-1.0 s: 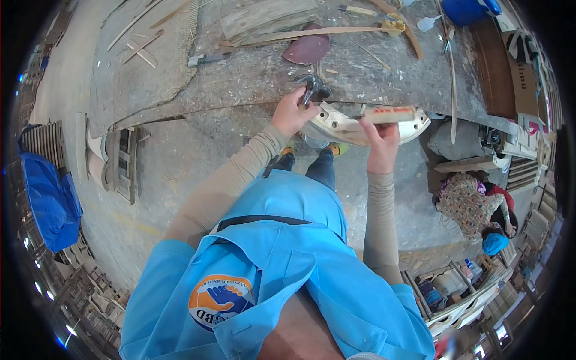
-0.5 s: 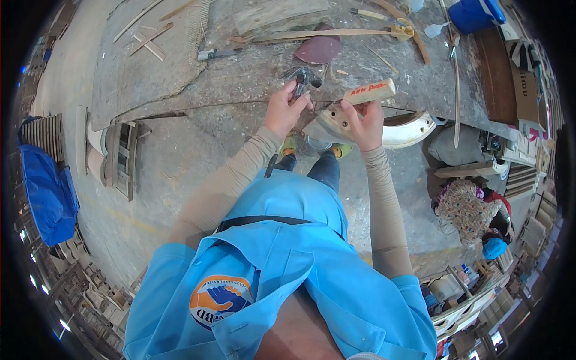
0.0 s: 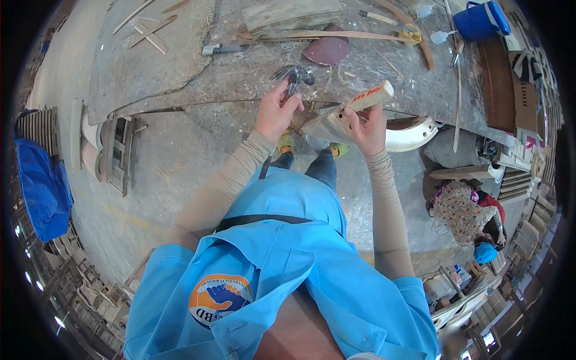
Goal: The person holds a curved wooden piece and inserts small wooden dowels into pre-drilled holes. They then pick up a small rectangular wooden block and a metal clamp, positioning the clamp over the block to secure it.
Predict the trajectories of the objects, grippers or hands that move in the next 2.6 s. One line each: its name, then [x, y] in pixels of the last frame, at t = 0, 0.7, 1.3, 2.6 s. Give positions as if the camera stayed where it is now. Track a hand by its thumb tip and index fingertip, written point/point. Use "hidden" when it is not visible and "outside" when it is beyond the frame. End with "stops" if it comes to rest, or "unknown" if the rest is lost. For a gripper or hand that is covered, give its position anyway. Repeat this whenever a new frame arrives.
claw hammer: [292, 84] [288, 84] [307, 68] [271, 83]
left hand: [299, 95]/[298, 77] [295, 96]/[291, 76] [312, 89]/[312, 76] [275, 101]/[270, 86]

